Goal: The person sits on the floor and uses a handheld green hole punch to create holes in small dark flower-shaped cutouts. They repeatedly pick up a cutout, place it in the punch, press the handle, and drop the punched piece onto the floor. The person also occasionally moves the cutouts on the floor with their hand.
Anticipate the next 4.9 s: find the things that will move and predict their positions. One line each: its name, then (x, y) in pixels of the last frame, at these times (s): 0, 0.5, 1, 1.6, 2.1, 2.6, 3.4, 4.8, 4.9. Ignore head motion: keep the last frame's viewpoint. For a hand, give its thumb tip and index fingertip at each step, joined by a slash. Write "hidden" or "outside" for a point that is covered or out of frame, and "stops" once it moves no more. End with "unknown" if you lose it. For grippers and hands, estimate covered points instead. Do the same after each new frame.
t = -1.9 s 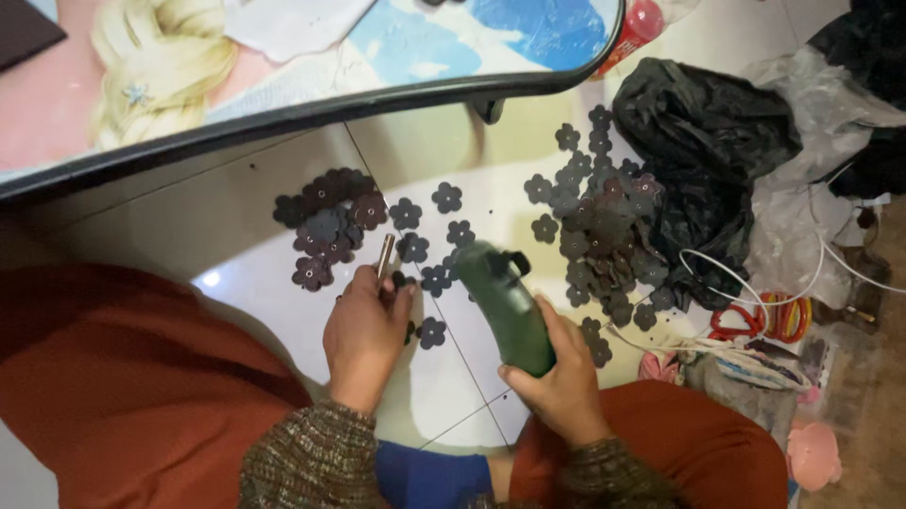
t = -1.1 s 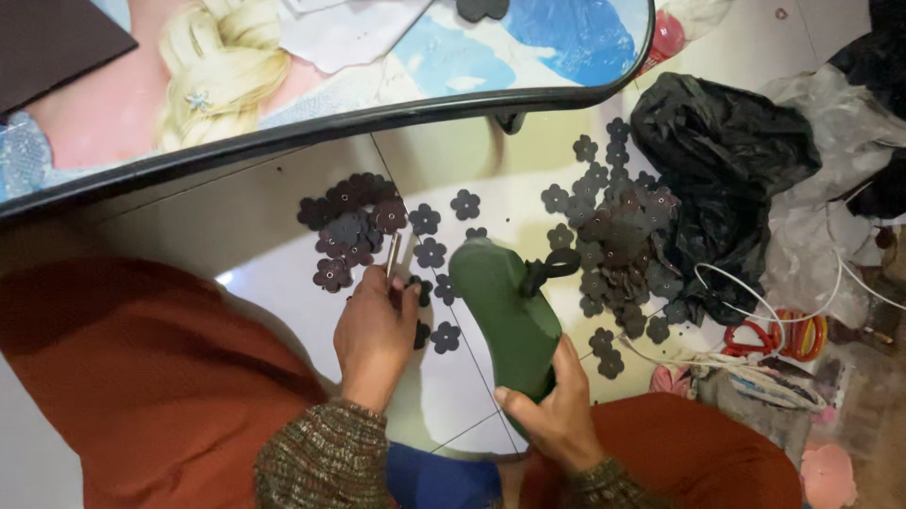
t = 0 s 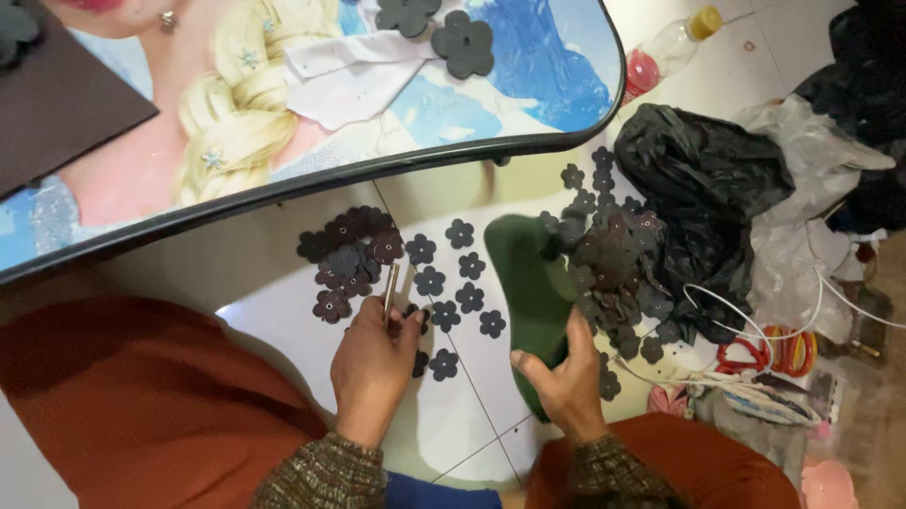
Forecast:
green plastic shoe last: (535, 297) (497, 287) (527, 309) (603, 348) (595, 355) (590, 336) (551, 316) (538, 314) (538, 314)
metal hole punch rod: (391, 290) (373, 289) (368, 282) (496, 261) (387, 368) (515, 341) (287, 337) (270, 291) (271, 290)
left hand: (418, 315)/(394, 322) (403, 313)/(381, 321) (390, 300)/(374, 317) (510, 276)/(478, 270) (402, 376)/(368, 370) (510, 347)/(490, 348) (318, 334)/(312, 357) (275, 305)/(311, 315) (274, 304)/(312, 314)
right hand: (520, 353)/(548, 299) (489, 343)/(527, 271) (515, 369)/(523, 332) (610, 389)/(569, 374) (604, 404)/(564, 388) (590, 385)/(574, 366) (543, 362)/(593, 311) (393, 258)/(403, 247) (398, 265)/(407, 255)

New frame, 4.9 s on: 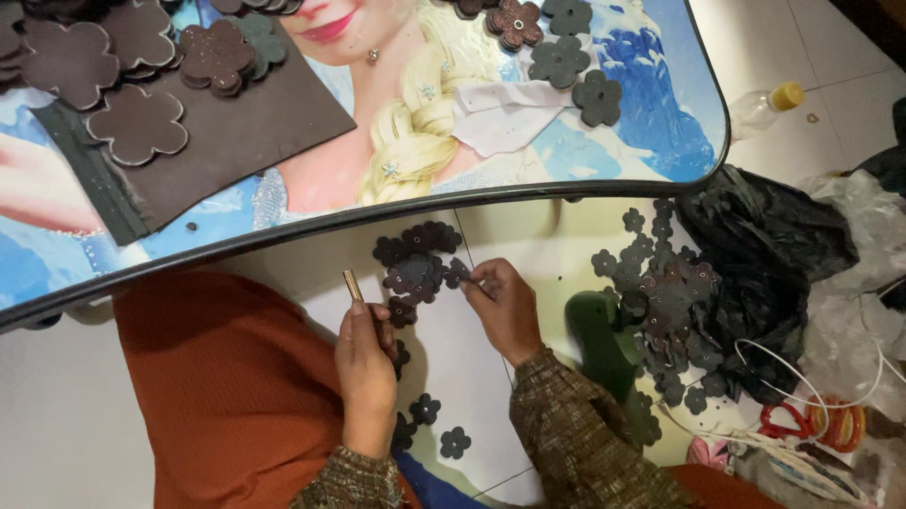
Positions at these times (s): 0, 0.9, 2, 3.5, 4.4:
metal hole punch rod: (354, 293) (356, 294) (302, 314) (300, 313) (290, 319)
small dark flower cutout: (454, 443) (454, 443) (454, 443) (454, 443) (428, 420)
small dark flower cutout: (456, 273) (514, 309) stops
small dark flower cutout: hidden (482, 318) (461, 323) hidden (463, 324)
left hand: (355, 307)/(386, 320) (357, 308)/(386, 322) (303, 311)/(331, 305) (297, 311)/(326, 304) (283, 315)/(313, 306)
right hand: (464, 286)/(473, 278) (522, 334)/(522, 317) (452, 346)/(454, 327) (412, 318)/(403, 307) (429, 439)/(420, 380)

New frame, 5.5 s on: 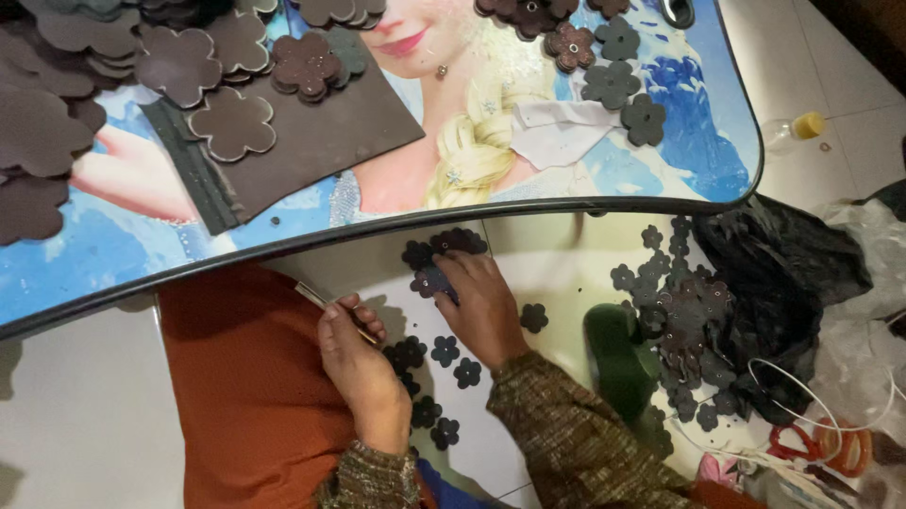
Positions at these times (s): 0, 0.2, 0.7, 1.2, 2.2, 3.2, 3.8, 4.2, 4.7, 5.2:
metal hole punch rod: (334, 311) (336, 311) (338, 312) (341, 313) (350, 313) stops
small dark flower cutout: hidden hidden hidden hidden hidden (480, 321) (476, 348) (480, 346) (486, 343) (491, 340)
left hand: (333, 310)/(359, 305) (334, 309)/(360, 304) (336, 308)/(362, 303) (341, 307)/(367, 302) (348, 306)/(373, 305) stops
right hand: (438, 295)/(440, 258) (444, 285)/(439, 260) (427, 319)/(410, 297) (449, 253)/(455, 219) (535, 276)/(539, 273) (496, 322)/(489, 312) (495, 350)/(485, 345) (539, 349)/(538, 334) (498, 358)/(504, 332) (511, 345)/(497, 341)

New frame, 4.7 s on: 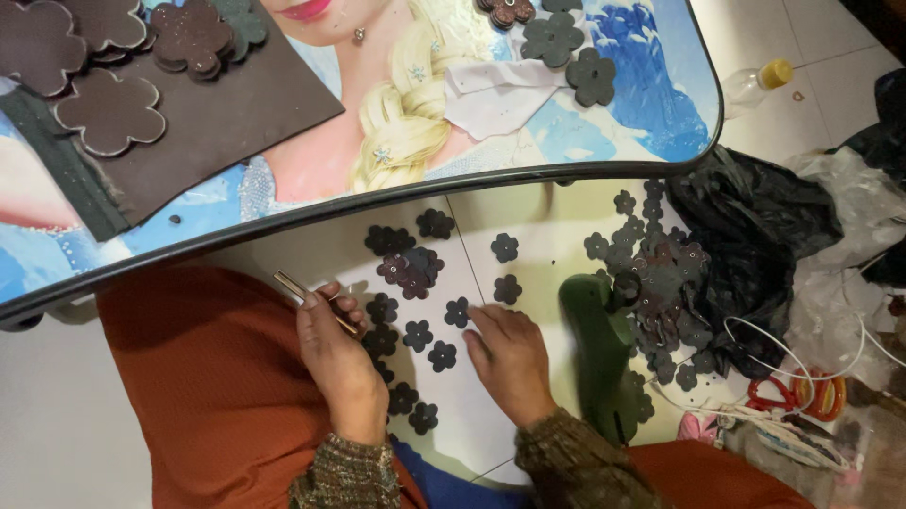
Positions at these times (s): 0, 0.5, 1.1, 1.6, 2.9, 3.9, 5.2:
metal hole punch rod: (314, 303) (313, 303) (316, 302) (319, 299) (331, 294) stops
small dark flower cutout: (457, 323) (462, 320) hidden hidden hidden (513, 322) (513, 322)
small dark flower cutout: (435, 223) (435, 223) (435, 223) (436, 228) (452, 238) hidden hidden
left hand: (310, 297)/(338, 292) (311, 296)/(338, 291) (313, 296)/(340, 291) (312, 294)/(340, 289) (330, 292)/(356, 282) stops
right hand: (470, 337)/(473, 311) (484, 322)/(470, 319) (454, 330)/(452, 314) (443, 237)/(451, 216) (457, 244)/(460, 236) (429, 300)/(441, 284) (415, 272)/(426, 254)

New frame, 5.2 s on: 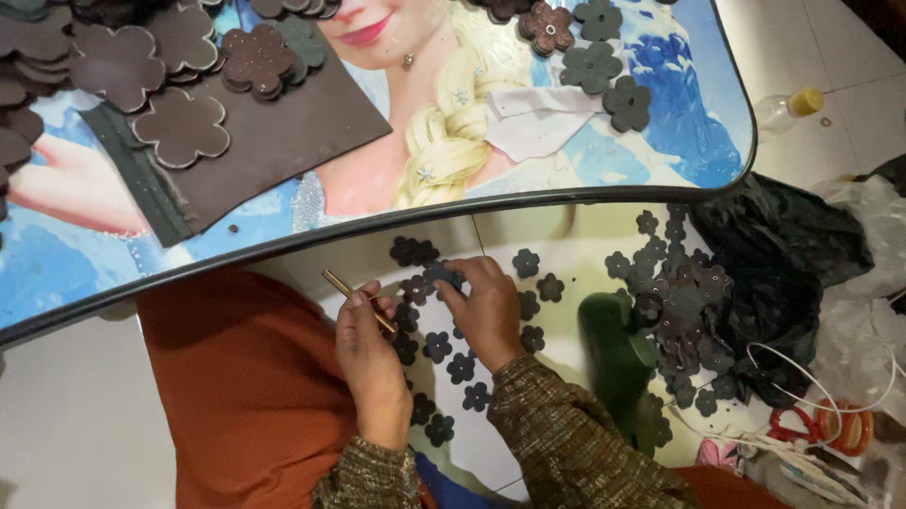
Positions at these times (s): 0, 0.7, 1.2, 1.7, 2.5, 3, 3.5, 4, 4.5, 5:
right hand: (437, 284)/(449, 267) (472, 356)/(476, 359) (476, 333)/(483, 329) (521, 272)/(525, 266) (475, 293)/(482, 288) (472, 282)/(475, 269) (454, 290)/(459, 269) (550, 256)/(547, 260) (460, 283)/(467, 255) (474, 270)/(477, 266)

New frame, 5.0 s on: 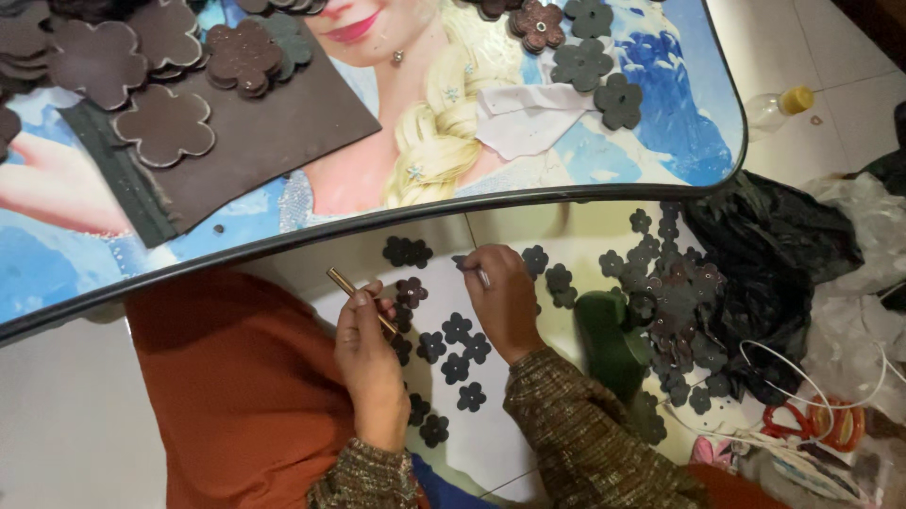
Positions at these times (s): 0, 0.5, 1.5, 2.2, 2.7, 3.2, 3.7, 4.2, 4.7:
metal hole punch rod: (361, 301) (324, 310) (317, 310) (324, 310) (325, 310) (329, 308) (331, 308) (331, 307) (348, 302)
small dark flower cutout: hidden hidden (402, 255) (402, 255) (404, 257) (417, 268) (445, 310) hidden hidden
left hand: (359, 298)/(381, 287) (323, 306)/(345, 294) (317, 310)/(337, 294) (323, 306)/(345, 292) (325, 306)/(347, 291) (329, 305)/(351, 289) (330, 304)/(353, 290) (331, 303)/(354, 289) (355, 299)/(361, 283)
right hand: (467, 269)/(470, 266) (412, 302)/(412, 273) (434, 286)/(440, 277) (442, 293)/(442, 299) (405, 269)/(402, 251) (406, 281)/(409, 257) (448, 332)/(445, 333) (418, 288)/(425, 274) (520, 315)/(526, 296)

